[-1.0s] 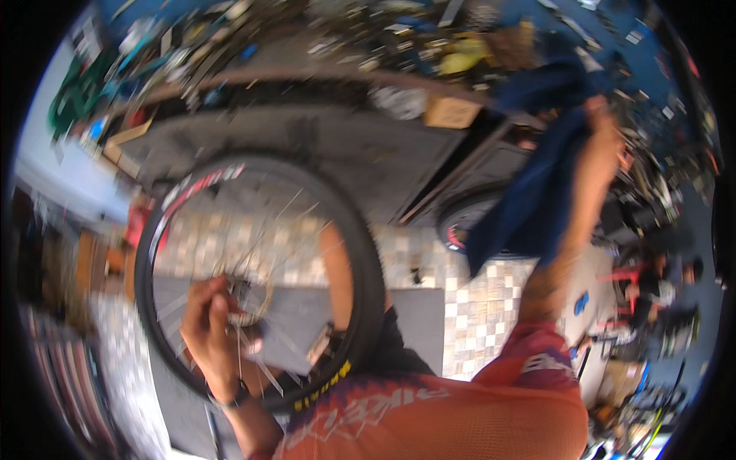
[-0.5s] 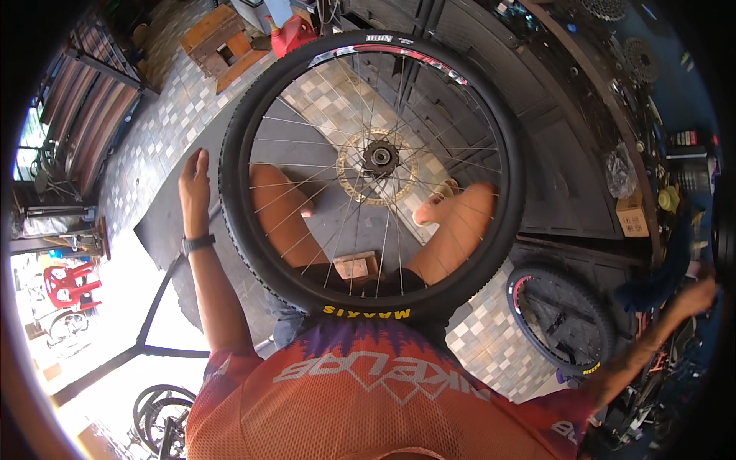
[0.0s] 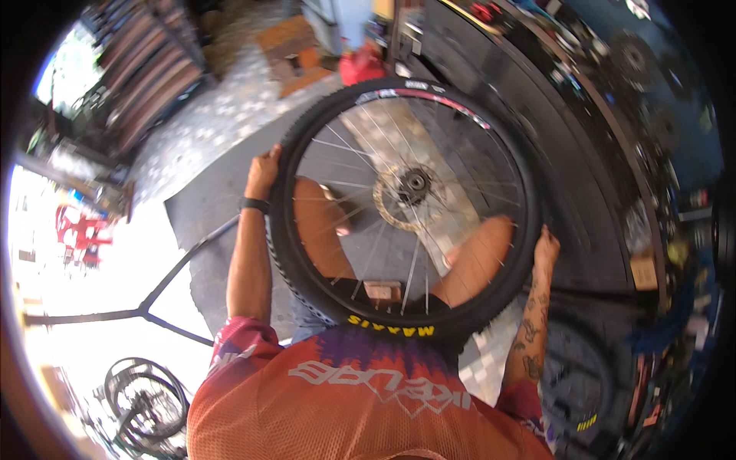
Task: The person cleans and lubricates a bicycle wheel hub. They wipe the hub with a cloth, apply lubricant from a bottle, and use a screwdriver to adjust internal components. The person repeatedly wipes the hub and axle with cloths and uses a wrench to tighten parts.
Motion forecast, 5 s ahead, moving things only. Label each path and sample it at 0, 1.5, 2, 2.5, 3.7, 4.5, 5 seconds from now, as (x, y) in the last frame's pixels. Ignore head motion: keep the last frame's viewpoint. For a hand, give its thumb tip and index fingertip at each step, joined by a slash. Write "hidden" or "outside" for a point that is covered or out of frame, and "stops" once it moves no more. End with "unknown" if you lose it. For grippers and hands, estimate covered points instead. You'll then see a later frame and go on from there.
bicycle wheel with Maxxis tire and disc rotor: (403, 205) (399, 195) (421, 224) stops
metal hub axle: hidden hidden hidden (493, 248) (634, 153) stops
left hand: (276, 144)/(274, 155) (250, 170)/(252, 157) (304, 157)/(303, 143) (454, 254)/(457, 237) (428, 222)/(431, 218) (421, 212)/(427, 211) (425, 195)/(430, 194)
right hand: (547, 222)/(540, 229) (551, 217)/(545, 204) (558, 272)/(556, 264) (495, 242)/(473, 241) (630, 146)/(634, 157) (650, 113)/(653, 123) (709, 297)/(705, 302)

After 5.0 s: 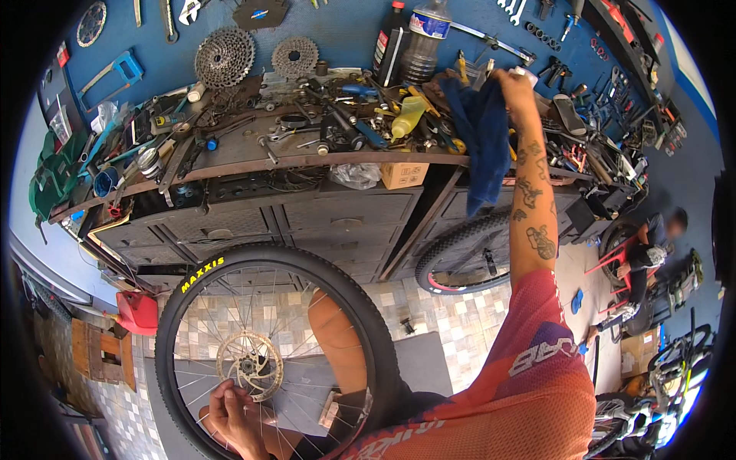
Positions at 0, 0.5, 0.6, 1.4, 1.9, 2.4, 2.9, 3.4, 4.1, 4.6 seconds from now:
blue cloth: (483, 138) (381, 210) (458, 106) (477, 123) (477, 123) (477, 123) (477, 123) hidden hidden hidden
dark gray cloth: (530, 135) (530, 135) (530, 135) (544, 106) (551, 96) (397, 181) (96, 395) outside (253, 445) (252, 446)
small black hub seal ring: hidden hidden hidden hidden hidden hidden hidden (214, 414) (238, 428) (229, 430)
left hand: (227, 391)/(231, 382) (344, 366)/(337, 336) (324, 372)/(321, 352) (289, 369)/(286, 352) (312, 376)/(310, 359) (319, 341)/(293, 307) unknown
right hand: (489, 70)/(491, 74) (423, 63)/(422, 65) (480, 45)/(484, 54) (574, 50)/(571, 50) (598, 31)/(594, 27) unknown

